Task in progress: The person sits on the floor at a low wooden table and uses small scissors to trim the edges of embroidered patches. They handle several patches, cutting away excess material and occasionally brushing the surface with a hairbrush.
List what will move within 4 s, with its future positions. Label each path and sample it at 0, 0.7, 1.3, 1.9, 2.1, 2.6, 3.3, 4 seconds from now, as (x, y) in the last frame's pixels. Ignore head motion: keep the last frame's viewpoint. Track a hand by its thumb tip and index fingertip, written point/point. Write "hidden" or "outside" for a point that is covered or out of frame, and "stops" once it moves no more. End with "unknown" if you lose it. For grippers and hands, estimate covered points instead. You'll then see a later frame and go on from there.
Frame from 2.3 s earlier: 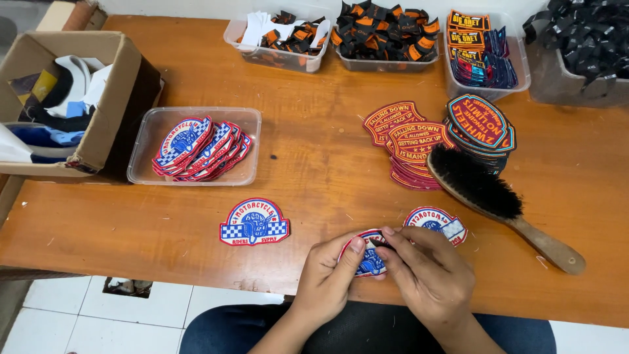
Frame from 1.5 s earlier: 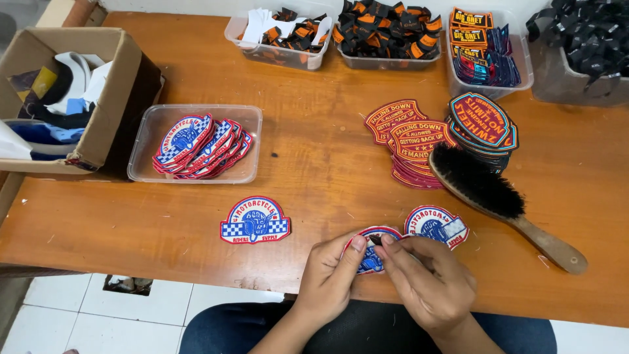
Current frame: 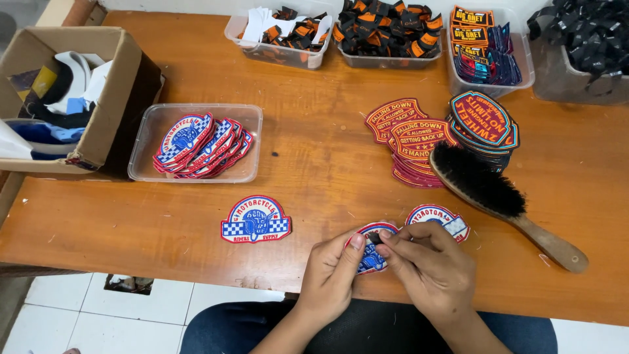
small black thread snips: (383, 241) (402, 246) (417, 241) (411, 242) (411, 241) (397, 249) (392, 243) (392, 243)
left hand: (362, 238)/(389, 231) (364, 239)/(391, 234) (376, 254)/(376, 226) (358, 230)/(375, 244) (334, 227)/(371, 238) (374, 245)/(376, 224) (365, 238)/(377, 234) (364, 239)/(377, 238)
right hand: (382, 248)/(385, 236) (389, 243)/(393, 230) (389, 240)/(409, 221) (386, 241)/(403, 221) (387, 239)/(404, 220) (380, 242)/(392, 226) stops

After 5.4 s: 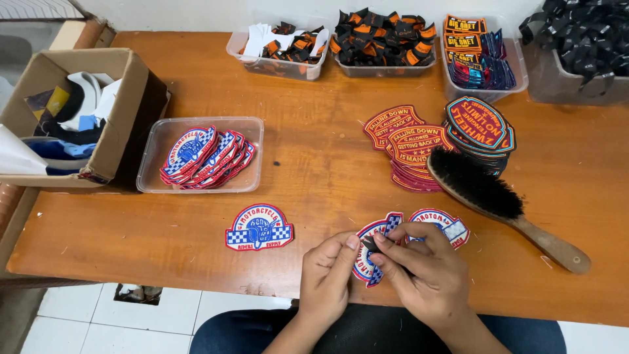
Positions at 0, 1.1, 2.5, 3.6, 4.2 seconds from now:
small black thread snips: (381, 249) (379, 246) (396, 256) (396, 254) (392, 252)

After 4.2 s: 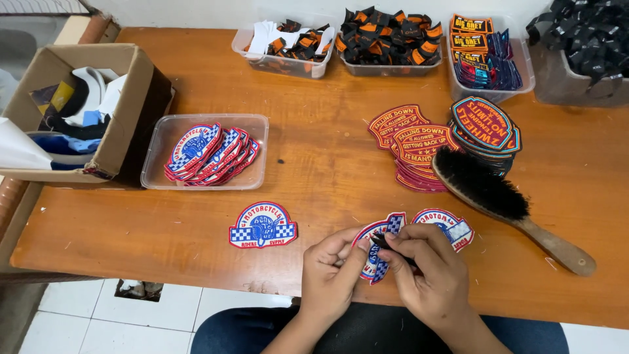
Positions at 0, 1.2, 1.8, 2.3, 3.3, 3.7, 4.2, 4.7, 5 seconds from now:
small black thread snips: (395, 251) (389, 248) (383, 244) (411, 244) (411, 244) (397, 254) stops
right hand: (384, 248)/(389, 240) (382, 249)/(385, 243) (382, 250)/(383, 240) (397, 243)/(402, 223) (394, 241)/(407, 224) (380, 249)/(391, 235) stops

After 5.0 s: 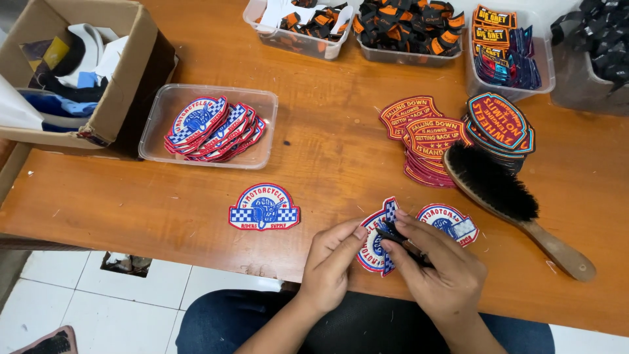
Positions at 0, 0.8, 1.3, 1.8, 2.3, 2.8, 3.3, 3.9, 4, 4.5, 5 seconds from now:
red, white and blue motorcycle patch: (379, 237) (382, 236) (383, 236) (383, 233) (389, 240) (379, 245) (371, 219) (345, 231) (337, 237) (344, 304) outside
small black thread snips: (403, 243) (388, 235) (397, 242) (390, 235) (422, 223) (417, 240) (437, 227) (415, 243) stops
wooden hairbrush with black bristles: (513, 206) (513, 206) (513, 206) (513, 206) (513, 206) (513, 206) (513, 206) (513, 206) (501, 207) (539, 232) outside
left hand: (365, 230)/(386, 223) (368, 228)/(388, 235) (366, 228)/(388, 231) (368, 229)/(390, 221) (372, 231)/(393, 229) (385, 239)/(382, 234) (348, 216)/(372, 212) (304, 203)/(337, 166) (303, 205)/(336, 174) (276, 254)/(385, 248) outside
right hand: (384, 238)/(401, 225) (388, 241)/(392, 230) (387, 242)/(394, 230) (387, 240)/(391, 233) (422, 231)/(426, 216) (388, 239)/(407, 215) (414, 230)/(436, 202) (450, 219)/(476, 184) (487, 217)/(534, 185) (535, 265)/(505, 281) outside

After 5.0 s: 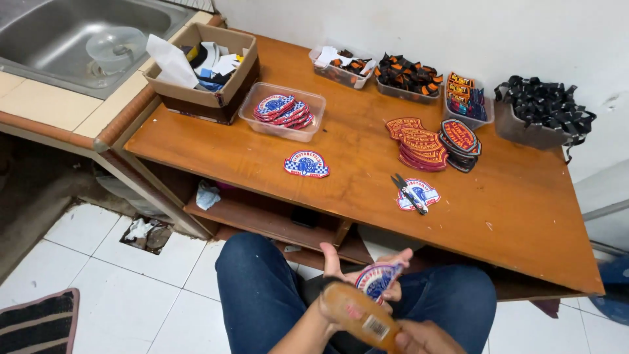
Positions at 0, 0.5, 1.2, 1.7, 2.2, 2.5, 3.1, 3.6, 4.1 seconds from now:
red, white and blue motorcycle patch: (378, 280) (378, 306) (361, 311) (354, 309) (360, 316) (385, 346) outside outside (391, 347)
small black thread snips: (410, 195) (410, 195) (410, 195) (410, 195) (410, 195) (410, 195) (455, 250) (441, 341) (433, 309)
wooden hairbrush with black bristles: (378, 327) (439, 269) (390, 290) (444, 235) (482, 203) (489, 204) stops
left hand: (318, 241)/(409, 254) (311, 266)/(412, 273) (305, 273)/(378, 286) (303, 272)/(386, 283) (341, 279)/(390, 279) (351, 294)/(423, 313) (375, 353)/(424, 340) (380, 345)/outside (395, 334)/(410, 334)
right hand: (398, 333)/(377, 336) (451, 293)/(438, 301) (414, 308)/(407, 324) (451, 260)/(447, 280) (478, 214)/(498, 211) (430, 199)/(435, 185) (450, 254)/(442, 255) outside/(434, 353) (405, 312)/(424, 320)

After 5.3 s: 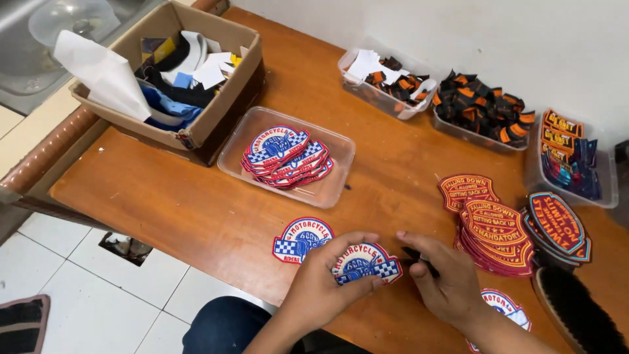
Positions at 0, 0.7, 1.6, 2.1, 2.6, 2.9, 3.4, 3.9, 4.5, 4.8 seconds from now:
small black thread snips: (421, 260) (395, 259) (385, 255) (417, 250) (417, 249) (437, 241) (398, 281) (393, 273) stops
left hand: (381, 281)/(378, 239) (376, 267)/(373, 233) (377, 269)/(373, 232) (377, 267)/(372, 236) (377, 262)/(376, 233) (366, 259)/(358, 249) (371, 260)/(385, 253) (371, 258)/(388, 251) (369, 258)/(389, 247) (367, 259)/(387, 244)
right hand: (415, 268)/(401, 238) (383, 267)/(384, 246) (386, 262)/(385, 250) (395, 253)/(398, 233) (393, 254)/(403, 232) (448, 242)/(433, 225) (385, 272)/(380, 271) (383, 268)/(376, 269) (385, 271)/(382, 268) (383, 271)/(384, 271)

